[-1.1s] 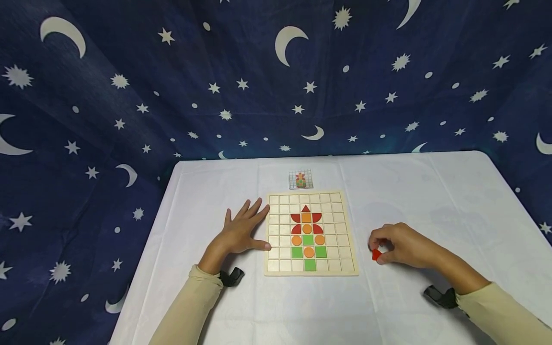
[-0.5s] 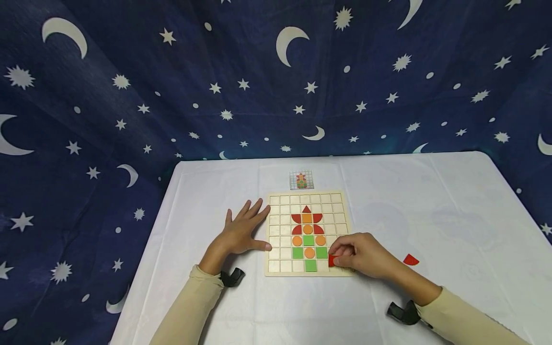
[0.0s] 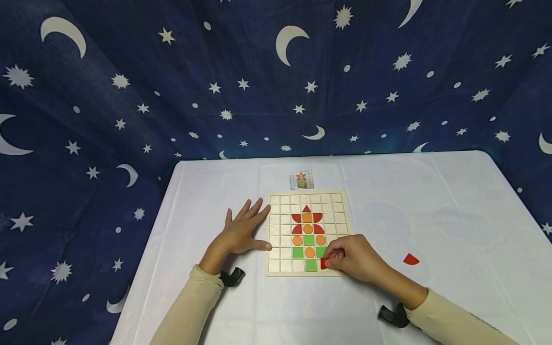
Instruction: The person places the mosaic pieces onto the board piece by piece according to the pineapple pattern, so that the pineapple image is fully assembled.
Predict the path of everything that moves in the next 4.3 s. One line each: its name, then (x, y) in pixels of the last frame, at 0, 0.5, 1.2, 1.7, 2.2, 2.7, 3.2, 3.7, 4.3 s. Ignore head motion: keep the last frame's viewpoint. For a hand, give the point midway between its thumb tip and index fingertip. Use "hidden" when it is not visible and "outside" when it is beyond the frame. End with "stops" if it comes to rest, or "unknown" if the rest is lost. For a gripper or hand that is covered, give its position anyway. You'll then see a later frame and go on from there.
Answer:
red quarter-circle mosaic piece: (411, 260) (411, 260) (411, 260) (411, 260) (409, 258) (408, 257) (344, 253) (299, 263) (298, 266)
right hand: (328, 266) (324, 267) (334, 260) (399, 255) (411, 263) (412, 263) (346, 257) (300, 267) (299, 268)

